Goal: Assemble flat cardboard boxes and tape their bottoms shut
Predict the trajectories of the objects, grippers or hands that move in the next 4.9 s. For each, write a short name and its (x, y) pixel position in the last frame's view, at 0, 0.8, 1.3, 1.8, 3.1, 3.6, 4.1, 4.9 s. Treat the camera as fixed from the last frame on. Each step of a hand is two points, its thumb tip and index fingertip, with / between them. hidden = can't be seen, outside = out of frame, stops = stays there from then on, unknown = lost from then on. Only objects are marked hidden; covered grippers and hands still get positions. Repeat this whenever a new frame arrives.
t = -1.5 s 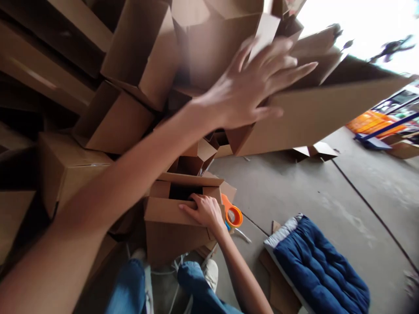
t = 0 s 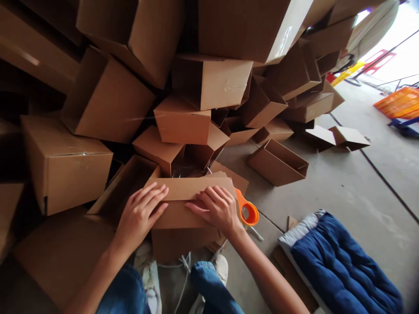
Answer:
narrow cardboard box: (188, 202) (181, 199) (183, 198) (185, 197) (187, 200) (176, 203) (183, 200) (159, 215)
orange and blue tape dispenser: (246, 210) (246, 210) (246, 210) (246, 210) (284, 163) (277, 167) (241, 171) (174, 191)
left hand: (166, 204)/(170, 188) (170, 203)/(169, 182) (186, 211)/(170, 180) (180, 213)/(167, 183) (188, 216)/(180, 188) (169, 207)/(178, 195) (173, 209)/(178, 193) (155, 203)/(164, 193)
right hand: (187, 202)/(199, 200) (198, 189)/(194, 178) (189, 191)/(187, 173) (188, 192)/(189, 172) (310, 173)/(296, 176) (280, 168)/(262, 161) (252, 165)/(243, 172) (187, 168)/(206, 185)

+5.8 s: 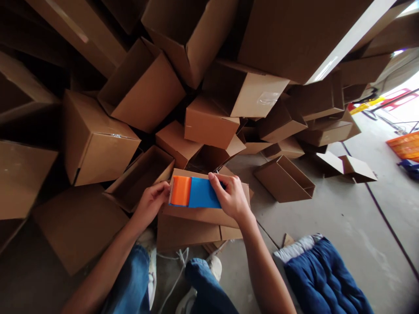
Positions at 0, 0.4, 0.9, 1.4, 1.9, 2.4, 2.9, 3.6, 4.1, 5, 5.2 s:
narrow cardboard box: (203, 212) (203, 212) (203, 212) (203, 212) (203, 212) (215, 195) (219, 196) (218, 196) (217, 196) (212, 198) (212, 198)
orange and blue tape dispenser: (195, 192) (193, 197) (215, 197) (236, 191) (249, 193) (257, 198) (258, 206) (261, 197) (253, 194) (244, 196) (244, 195)
left hand: (175, 186)/(169, 200) (171, 187)/(163, 202) (153, 183)/(143, 196) (135, 171)/(126, 186) (166, 194)/(146, 186) (183, 194)/(161, 185) (191, 194)/(169, 187) (187, 192)/(173, 186) (173, 196)/(156, 185) (167, 184)/(160, 187) (173, 188)/(163, 195)
right hand: (207, 172)/(222, 191) (206, 177)/(218, 197) (222, 178)/(239, 198) (243, 175)/(260, 195) (260, 176)/(272, 198) (273, 183)/(278, 205) (274, 186)/(284, 209) (273, 180)/(285, 203) (264, 178)/(282, 199) (253, 181)/(266, 199) (253, 180)/(266, 199)

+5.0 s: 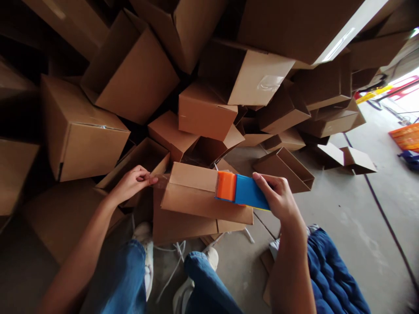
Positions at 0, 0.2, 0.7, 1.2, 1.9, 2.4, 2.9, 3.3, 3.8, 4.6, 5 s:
narrow cardboard box: (206, 193) (206, 193) (206, 193) (207, 193) (207, 192) (209, 190) (209, 190) (211, 190) (211, 191) (184, 182) (190, 183)
orange and blue tape dispenser: (240, 190) (240, 190) (240, 190) (240, 191) (237, 195) (318, 211) (309, 208) (285, 202) (261, 206) (232, 210) (239, 207)
left hand: (159, 178)/(152, 181) (166, 182)/(157, 189) (169, 185)/(170, 181) (164, 149)/(169, 144) (188, 158)/(187, 165) (188, 158)/(187, 165) (188, 158)/(187, 166) (189, 158)/(187, 166) (188, 158)/(187, 166) (145, 159)/(146, 169) (145, 158)/(147, 168)
right hand: (250, 174)/(264, 194) (250, 173)/(263, 194) (251, 174)/(264, 193) (252, 175)/(266, 195) (251, 177)/(254, 192) (325, 195)/(324, 209) (306, 211)/(311, 202) (278, 202)/(292, 204) (247, 202)/(253, 205) (228, 211)/(228, 208) (208, 208)/(231, 166)

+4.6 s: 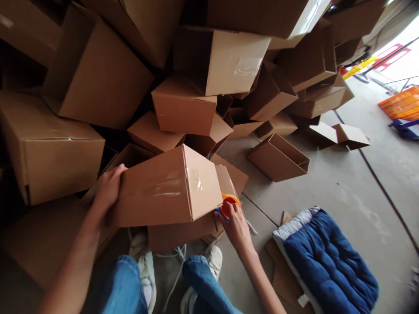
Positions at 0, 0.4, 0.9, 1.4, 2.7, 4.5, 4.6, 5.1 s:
narrow cardboard box: (167, 188) (164, 190) (164, 205) (159, 204) (161, 208) (392, 31) (326, 74) (304, 136)
left hand: (124, 167)/(127, 178) (123, 167)/(128, 177) (125, 171)/(132, 178) (172, 190)/(172, 165) (135, 206)/(126, 191) (132, 203)/(137, 192) (136, 204)/(141, 193) (157, 224)/(146, 215)
right hand: (223, 209)/(223, 205) (186, 216)/(205, 165) (205, 224)/(214, 186) (201, 208)/(220, 171) (191, 193)/(204, 164) (417, 65)/outside (302, 136)/(302, 120) (210, 214)/(224, 199)

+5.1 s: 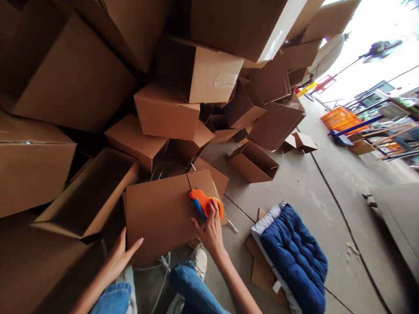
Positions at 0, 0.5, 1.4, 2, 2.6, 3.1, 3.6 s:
orange and blue tape dispenser: (206, 205) (217, 200) (225, 188) stops
flattened cardboard box: (172, 215) (172, 215) (176, 212) (174, 211) (176, 211) (177, 210) (181, 212)
left hand: (138, 235)/(125, 227) (137, 231)/(125, 225) (142, 226)/(124, 212) (136, 220)/(128, 211) (134, 220)/(128, 210) (130, 221)/(133, 211) (115, 211)/(122, 207)
right hand: (194, 217)/(208, 202) (215, 209)/(215, 207) (225, 193)/(225, 189) (218, 201)/(214, 196) (222, 201)/(219, 196) (224, 201)/(219, 196) (242, 195)/(231, 190)

